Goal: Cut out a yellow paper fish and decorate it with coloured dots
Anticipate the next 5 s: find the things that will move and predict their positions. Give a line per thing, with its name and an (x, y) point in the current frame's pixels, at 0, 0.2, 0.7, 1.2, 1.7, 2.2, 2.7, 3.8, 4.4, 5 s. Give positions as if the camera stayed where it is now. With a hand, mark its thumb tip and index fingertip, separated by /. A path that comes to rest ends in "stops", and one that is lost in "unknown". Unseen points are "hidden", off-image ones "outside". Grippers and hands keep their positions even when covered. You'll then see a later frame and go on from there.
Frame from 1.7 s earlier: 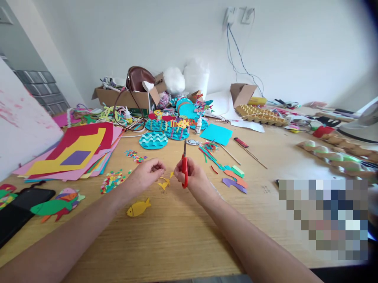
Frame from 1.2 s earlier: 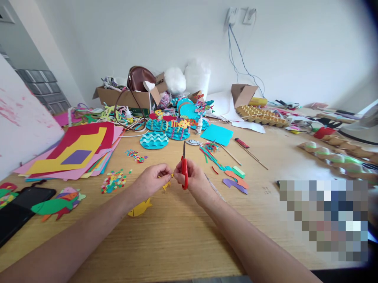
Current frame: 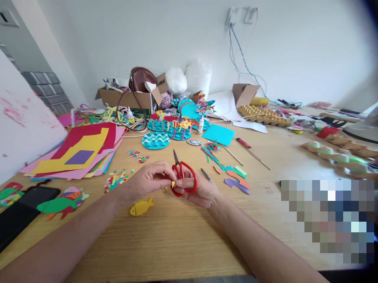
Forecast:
red-handled scissors: (181, 173) (181, 173) (183, 168) (185, 168) (181, 174) (175, 186) (175, 186) (174, 186) (175, 185) (183, 171)
small yellow paper piece: (173, 184) (174, 184) (169, 177) (171, 177) (164, 172) (158, 166) (160, 168) (159, 166) (157, 167) (168, 181)
left hand: (173, 181)/(175, 183) (175, 182)/(177, 185) (168, 178)/(168, 177) (172, 175)/(172, 175) (167, 170)/(164, 173) (161, 165)/(156, 168) (161, 167)/(157, 169) (162, 166)/(158, 169) (159, 167)/(156, 170) (169, 182)/(167, 183)
right hand: (176, 185)/(177, 177) (176, 185)/(177, 178) (172, 179)/(177, 174) (173, 176)/(179, 173) (172, 174)/(179, 183) (168, 184)/(175, 193) (169, 183)/(177, 193) (169, 182)/(175, 194) (167, 182)/(176, 193) (169, 182)/(176, 178)

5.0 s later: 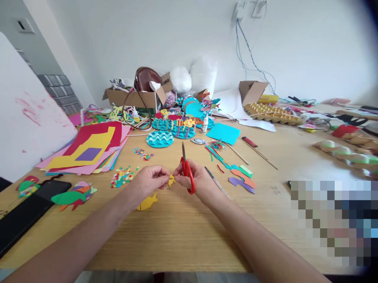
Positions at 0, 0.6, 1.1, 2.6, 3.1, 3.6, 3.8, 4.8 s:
red-handled scissors: (186, 167) (184, 170) (185, 169) (181, 179) (179, 183) (179, 183) (179, 182) (176, 186)
small yellow paper piece: (171, 178) (173, 180) (172, 179) (162, 163) (160, 164) (162, 165) (162, 164) (158, 165)
left hand: (173, 179)/(170, 179) (173, 182)/(171, 181) (172, 179)/(170, 179) (164, 167)/(160, 170) (163, 168)/(159, 170) (165, 168)/(161, 171) (166, 168)/(161, 170) (162, 170)/(158, 172)
right hand: (172, 179)/(179, 175) (172, 181)/(179, 177) (174, 180)/(178, 174) (170, 178)/(180, 188) (168, 183)/(180, 194) (167, 184)/(178, 193) (167, 183)/(178, 193) (166, 186)/(181, 193)

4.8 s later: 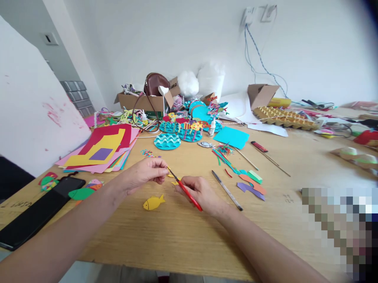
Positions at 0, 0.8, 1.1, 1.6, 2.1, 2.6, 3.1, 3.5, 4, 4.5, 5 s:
red-handled scissors: (184, 188) (185, 185) (184, 188) (184, 189) (189, 189) (196, 176) (193, 177) (194, 176) (195, 166) (195, 167) (199, 164)
forked yellow paper scrap: (175, 183) (175, 183) (175, 183) (175, 183) (175, 183) (179, 184) (179, 182) (180, 182) (182, 174) (183, 178) (185, 171)
left hand: (171, 172)/(166, 174) (156, 157)/(157, 160) (155, 154)/(156, 158) (155, 154)/(157, 158) (168, 176)/(179, 180) (175, 182)/(176, 182) (176, 183)/(178, 183) (177, 181)/(179, 184) (180, 174)/(181, 174) (181, 177)/(184, 177) (182, 174)/(184, 173)
right hand: (174, 187)/(189, 195) (183, 183)/(188, 192) (184, 184)/(188, 192) (186, 185)/(189, 192) (190, 185)/(194, 190) (192, 172)/(198, 182) (190, 175)/(195, 183) (190, 174)/(196, 183) (183, 177)/(190, 172) (184, 177)/(191, 172) (188, 172)/(193, 167)

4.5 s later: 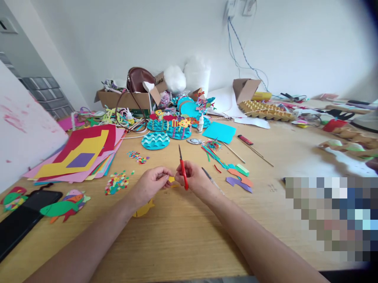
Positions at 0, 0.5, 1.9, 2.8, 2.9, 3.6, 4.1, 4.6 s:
red-handled scissors: (183, 167) (187, 163) (183, 167) (183, 167) (184, 166) (181, 174) (175, 184) (175, 184)
forked yellow paper scrap: (172, 179) (173, 172) (171, 178) (171, 177) (171, 177) (164, 167) (158, 163) (162, 164)
left hand: (170, 178)/(173, 177) (170, 175)/(172, 174) (167, 176)/(175, 177) (172, 179)/(170, 183) (171, 179)/(169, 182) (164, 170)/(165, 175) (159, 166)/(161, 172) (162, 168)/(163, 174)
right hand: (172, 178)/(179, 172) (176, 173)/(182, 167) (172, 178)/(177, 173) (176, 177)/(178, 173) (175, 176)/(179, 171) (174, 175)/(179, 180) (168, 182)/(176, 189) (172, 181)/(177, 188)

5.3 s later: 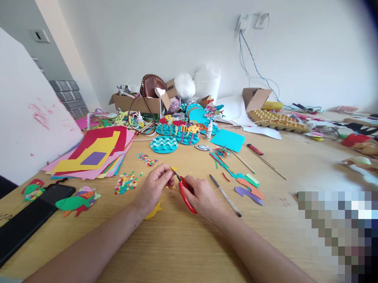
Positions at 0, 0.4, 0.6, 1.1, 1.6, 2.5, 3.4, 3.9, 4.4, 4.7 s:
red-handled scissors: (184, 189) (183, 188) (185, 187) (194, 172) (194, 173) (192, 174) (194, 172) (192, 174) (185, 186) (183, 189)
forked yellow paper scrap: (174, 169) (174, 168) (175, 173) (181, 182) (182, 184) (181, 185) (181, 180) (180, 179) (169, 167) (169, 167)
left hand: (173, 172)/(172, 179) (175, 172)/(173, 177) (175, 172)/(174, 177) (182, 184)/(180, 191) (182, 186)/(180, 192) (182, 188)/(180, 191) (182, 183)/(181, 187) (181, 180)/(179, 183) (169, 169)/(168, 169) (170, 169)/(169, 171)
right hand: (182, 185)/(186, 195) (181, 184)/(186, 195) (180, 182)/(185, 194) (183, 181)/(188, 178) (184, 182)/(188, 178) (182, 185)/(187, 180) (183, 183)/(189, 178) (180, 182)/(187, 179) (176, 183)/(184, 194) (173, 188)/(182, 199)

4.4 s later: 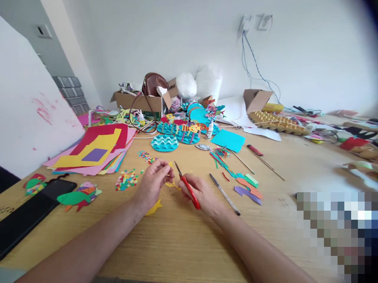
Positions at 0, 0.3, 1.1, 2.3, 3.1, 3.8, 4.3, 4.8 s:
red-handled scissors: (186, 184) (183, 187) (183, 189) (190, 177) (192, 175) (194, 172) (193, 176) (187, 186)
forked yellow paper scrap: (171, 165) (170, 164) (172, 166) (176, 171) (182, 185) (182, 179) (178, 173) (172, 167)
left hand: (171, 167)/(169, 167) (171, 166)/(171, 168) (173, 168)/(173, 172) (176, 173)/(176, 174) (180, 183)/(180, 188) (182, 180)/(181, 185) (179, 175)/(177, 178) (174, 169)/(172, 171)
right hand: (177, 181)/(184, 192) (174, 186)/(183, 196) (173, 184)/(182, 196) (178, 186)/(185, 185) (185, 184)/(187, 180) (184, 180)/(188, 178) (184, 175)/(189, 184) (179, 185)/(189, 193)

